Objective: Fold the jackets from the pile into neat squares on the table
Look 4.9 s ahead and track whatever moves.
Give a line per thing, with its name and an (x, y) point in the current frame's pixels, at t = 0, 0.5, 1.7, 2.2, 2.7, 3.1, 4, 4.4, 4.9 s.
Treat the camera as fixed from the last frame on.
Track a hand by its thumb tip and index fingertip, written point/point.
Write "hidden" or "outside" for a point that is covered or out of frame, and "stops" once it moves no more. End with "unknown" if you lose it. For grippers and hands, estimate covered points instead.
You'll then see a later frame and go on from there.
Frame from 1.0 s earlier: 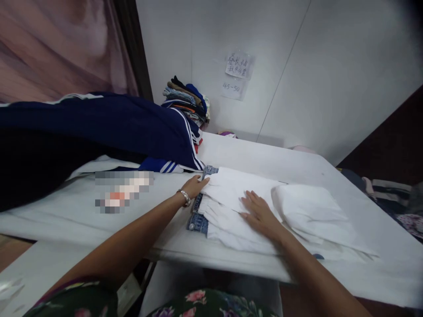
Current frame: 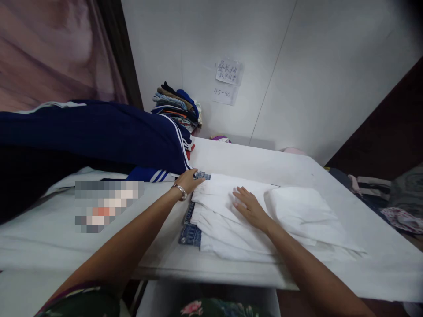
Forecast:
white jacket with denim hem: (258, 216) (255, 221) (241, 217) (246, 214) (247, 214) (249, 212) (250, 210) (254, 214) (256, 216)
left hand: (204, 179)/(199, 172) (216, 178)/(215, 178) (216, 174)/(214, 176) (220, 175)/(221, 172) (213, 241)/(222, 220) (216, 230)/(220, 225) (206, 237)/(219, 221) (210, 221)/(215, 210) (203, 195)/(193, 187)
right hand: (234, 204)/(232, 193) (235, 193)/(235, 187) (238, 192)/(237, 184) (223, 214)/(225, 199) (316, 258)/(304, 243) (316, 253)/(309, 243) (334, 250)/(323, 238) (312, 230)/(303, 218) (258, 214)/(256, 203)

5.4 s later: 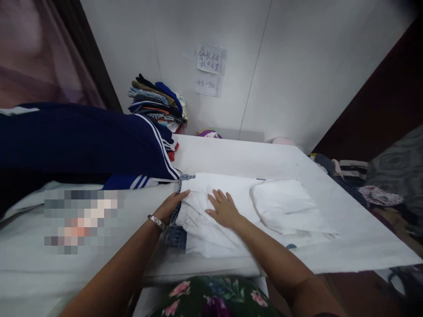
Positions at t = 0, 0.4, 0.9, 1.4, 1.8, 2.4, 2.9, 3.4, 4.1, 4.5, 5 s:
white jacket with denim hem: (243, 214) (235, 210) (232, 213) (230, 214) (228, 215) (228, 212) (226, 214) (225, 214) (227, 213) stops
left hand: (192, 191)/(192, 192) (184, 191)/(181, 181) (177, 196)/(174, 193) unknown
right hand: (206, 211)/(208, 196) (192, 209)/(197, 188) (223, 200)/(224, 185) (241, 202)/(243, 189) (264, 192)/(264, 181) (273, 190)/(275, 182) (277, 188)/(280, 181) (271, 183)/(263, 175) (277, 183)/(270, 179) (273, 184)/(270, 183) (295, 200)/(293, 193)

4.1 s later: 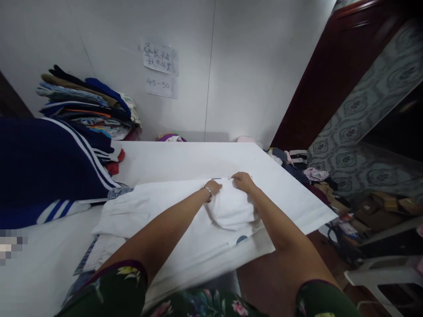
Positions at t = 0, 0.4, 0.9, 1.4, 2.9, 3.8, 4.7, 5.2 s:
left hand: (223, 187)/(220, 184) (230, 188)/(228, 183) (230, 203)/(228, 195) (228, 201)/(227, 193) (220, 215)/(228, 207) (212, 211)/(227, 203) (210, 213)/(227, 210) (227, 201)/(227, 190)
right hand: (237, 180)/(231, 178) (234, 181)/(231, 181) (252, 192)/(251, 186) (247, 208)/(247, 198) (248, 219)/(247, 202) (239, 217)/(239, 197) (244, 214)/(238, 203) (242, 211)/(239, 195)

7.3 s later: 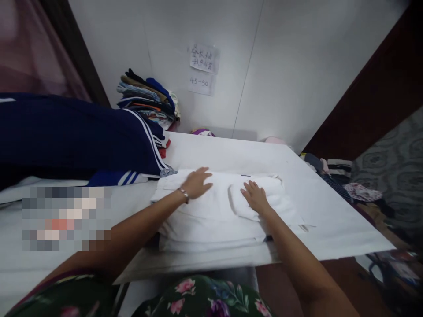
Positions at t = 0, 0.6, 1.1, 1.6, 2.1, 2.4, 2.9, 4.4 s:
white jacket with denim hem: (225, 207) (225, 208) (226, 208) (252, 199) (264, 205) (265, 205) (262, 203) (259, 205)
left hand: (211, 185)/(211, 176) (163, 184)/(168, 192) (173, 183)/(178, 183) (264, 161)/(259, 159) (296, 174)/(286, 171) (269, 187)/(268, 178) (278, 212)/(273, 196) (241, 184)/(235, 184)
right hand: (243, 190)/(244, 184) (222, 199)/(223, 189) (214, 205)/(215, 191) unknown

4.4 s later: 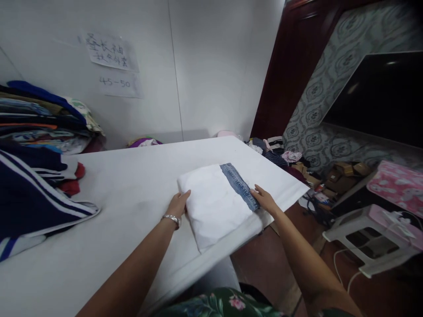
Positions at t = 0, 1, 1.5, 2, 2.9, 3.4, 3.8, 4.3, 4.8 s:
white jacket with denim hem: (217, 203) (202, 203) (202, 203) (201, 205) (205, 205) (205, 206) (206, 205) (204, 209) (202, 210)
left hand: (192, 190)/(188, 192) (185, 196)/(184, 193) (182, 204)/(186, 204) (188, 233)/(185, 237) (174, 177)/(176, 178) (179, 176)/(178, 176) (189, 176)/(188, 171) (208, 193)/(204, 183) (208, 194)/(203, 183)
right hand: (251, 190)/(254, 185) (243, 202)/(249, 194) unknown

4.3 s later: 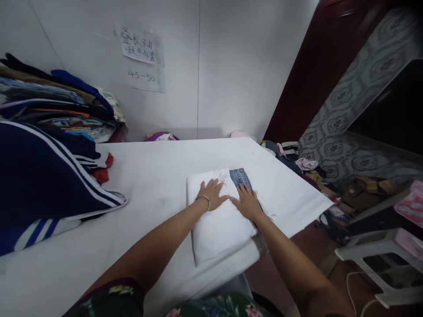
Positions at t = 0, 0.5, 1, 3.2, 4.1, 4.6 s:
white jacket with denim hem: (223, 211) (221, 212) (227, 209) (277, 176) (280, 180) (283, 186)
left hand: (229, 196)/(223, 183) (229, 197)/(222, 183) (202, 194)/(198, 186) (269, 181)/(266, 183) (245, 203)/(242, 205) (163, 203)/(165, 202)
right hand: (232, 198)/(236, 186) (224, 182)/(226, 175) (250, 176)/(247, 173) (284, 173)/(287, 170) (267, 177)/(269, 173) (251, 195)/(249, 187)

